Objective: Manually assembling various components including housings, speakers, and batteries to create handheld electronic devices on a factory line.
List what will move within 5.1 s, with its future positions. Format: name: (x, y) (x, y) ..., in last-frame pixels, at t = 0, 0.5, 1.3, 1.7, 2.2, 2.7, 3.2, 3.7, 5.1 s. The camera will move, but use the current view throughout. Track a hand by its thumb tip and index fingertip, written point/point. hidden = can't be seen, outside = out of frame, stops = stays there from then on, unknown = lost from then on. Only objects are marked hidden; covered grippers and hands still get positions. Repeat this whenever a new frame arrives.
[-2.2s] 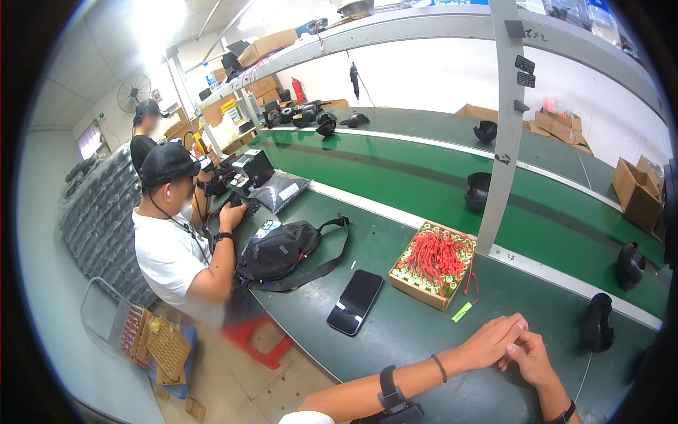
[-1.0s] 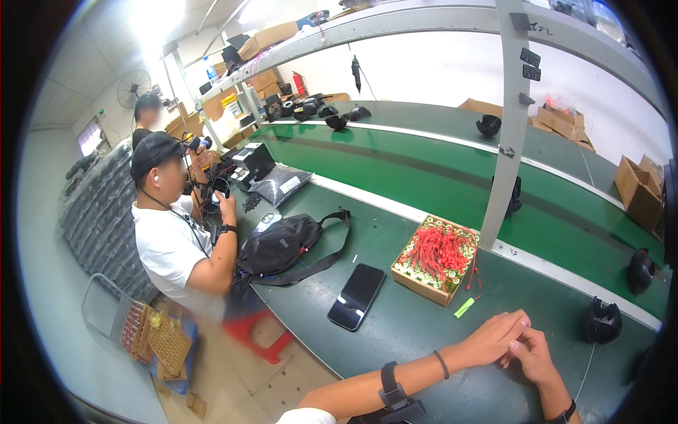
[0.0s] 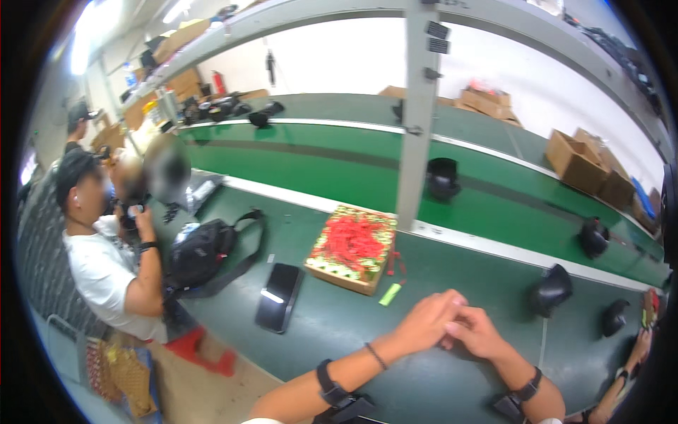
black plastic housing shell: (442, 179) (442, 179) (509, 217) (530, 257) (523, 259) (523, 259) (523, 259) (476, 265) (458, 294)
left hand: (457, 299)/(459, 306) (451, 292)/(451, 282) (443, 288)/(448, 284) (442, 291)/(444, 285) (449, 289)/(451, 291) (452, 291)/(453, 294) (444, 289)/(449, 287) (426, 276)/(429, 265) (459, 307)/(434, 248)
right hand: (446, 326)/(438, 321) (460, 269)/(463, 264) (467, 250)/(480, 249) (481, 292)/(495, 284) (449, 296)/(449, 312) (452, 297)/(452, 313) (462, 297)/(473, 284) (485, 280)/(488, 281) (441, 326)/(482, 285)

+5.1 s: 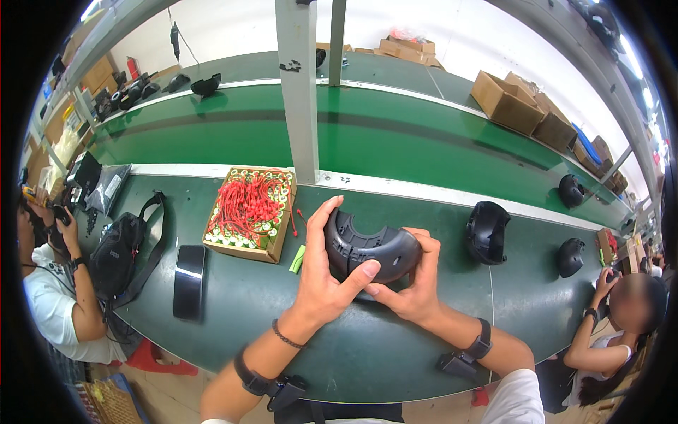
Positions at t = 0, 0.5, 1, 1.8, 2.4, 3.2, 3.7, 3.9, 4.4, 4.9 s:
black plastic housing shell: (371, 250) (375, 250) (364, 252) (370, 247) (355, 244) (362, 246) (379, 253) (374, 256) (377, 249) (376, 248)
left hand: (376, 265)/(336, 199) (347, 242)/(338, 197) (323, 241)/(321, 203) unknown
right hand: (363, 287)/(403, 235) (367, 281)/(403, 232) (344, 281)/(375, 230) (345, 274)/(374, 224) (341, 274)/(368, 226) (344, 277)/(372, 226) (370, 279)/(399, 234) (370, 279)/(399, 232) (373, 273)/(400, 229) (371, 272)/(400, 230)

